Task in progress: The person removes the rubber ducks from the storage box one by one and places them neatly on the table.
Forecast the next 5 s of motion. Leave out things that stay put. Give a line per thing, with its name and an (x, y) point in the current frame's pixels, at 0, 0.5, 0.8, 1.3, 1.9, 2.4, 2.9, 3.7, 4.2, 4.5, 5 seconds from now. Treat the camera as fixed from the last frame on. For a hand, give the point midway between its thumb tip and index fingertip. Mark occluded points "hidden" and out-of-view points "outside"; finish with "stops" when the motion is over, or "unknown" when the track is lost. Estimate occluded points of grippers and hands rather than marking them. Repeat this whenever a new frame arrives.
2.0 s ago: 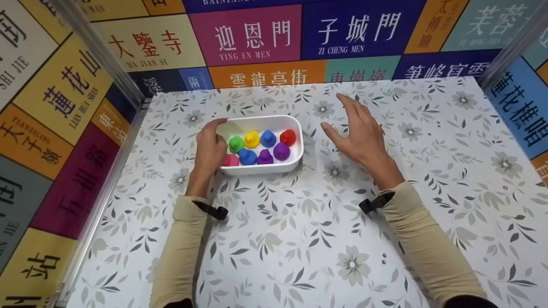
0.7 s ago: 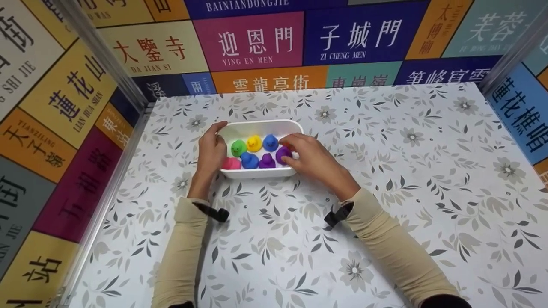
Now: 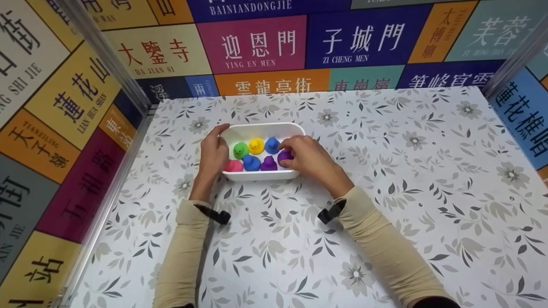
purple rubber duck: (284, 158) (284, 159) (283, 156) (282, 148) (294, 142) (310, 132) (318, 140) stops
right hand: (285, 152) (285, 153) (285, 152) (287, 147) (300, 142) (315, 132) (322, 136) (321, 143) (322, 143) (322, 142) (316, 137)

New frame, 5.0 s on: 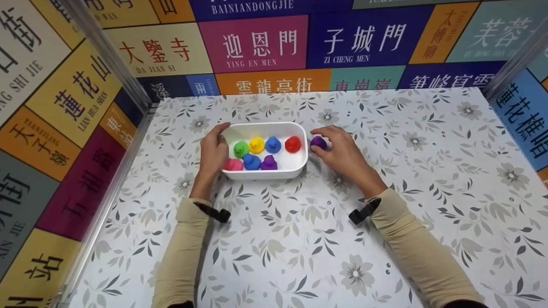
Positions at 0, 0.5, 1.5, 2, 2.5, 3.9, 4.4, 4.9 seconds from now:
red rubber duck: (293, 145) (293, 145) (291, 145) (291, 146) (289, 146) (301, 130) (316, 127) (331, 128)
right hand: (316, 137) (305, 135) (296, 142) (297, 145) (291, 142) (304, 127) (320, 123) (334, 124)

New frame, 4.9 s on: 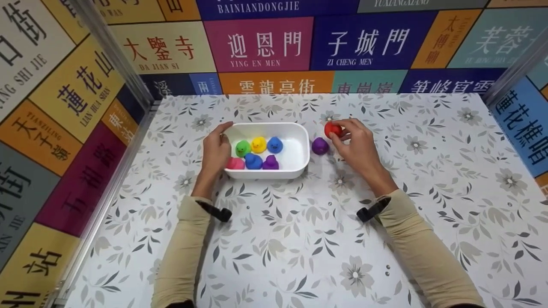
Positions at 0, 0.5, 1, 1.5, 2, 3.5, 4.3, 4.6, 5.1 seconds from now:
red rubber duck: (333, 129) (337, 135) (336, 140) stops
right hand: (336, 126) (339, 131) (338, 136) (337, 141) (339, 142) (333, 135) (311, 137) (301, 139) (285, 150)

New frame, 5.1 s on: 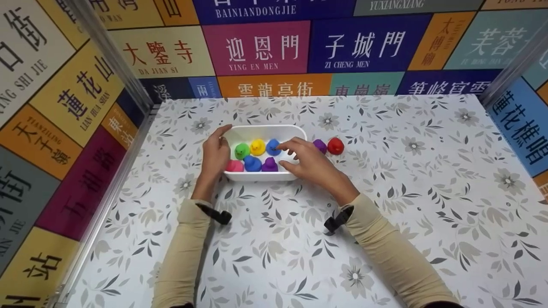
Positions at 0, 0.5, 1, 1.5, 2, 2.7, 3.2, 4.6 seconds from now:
purple rubber duck: (270, 165) (270, 165) (270, 165) (272, 165) (275, 164) (276, 163) (275, 155) (293, 145)
right hand: (284, 152) (275, 155) (274, 158) (275, 158) (277, 156) (278, 155) (282, 151) (301, 143)

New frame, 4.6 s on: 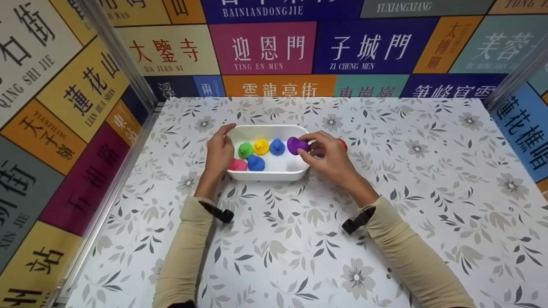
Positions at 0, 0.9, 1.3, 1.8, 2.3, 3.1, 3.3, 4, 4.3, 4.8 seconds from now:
purple rubber duck: (297, 145) (324, 142) (331, 142) (342, 136) (355, 136) (357, 145) stops
right hand: (305, 143) (330, 142) (337, 139) (350, 132) (362, 132) (364, 141) stops

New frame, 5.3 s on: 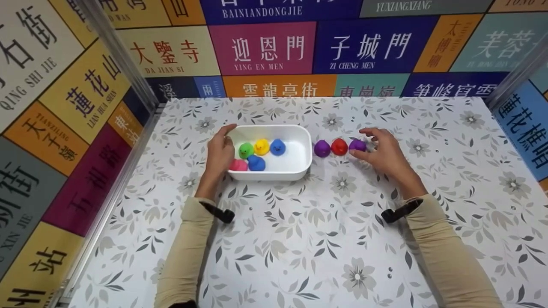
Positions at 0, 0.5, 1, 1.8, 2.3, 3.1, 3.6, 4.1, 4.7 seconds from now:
right hand: (360, 138) (355, 134) (344, 128) (310, 135) (296, 142) (284, 140) (282, 143) stops

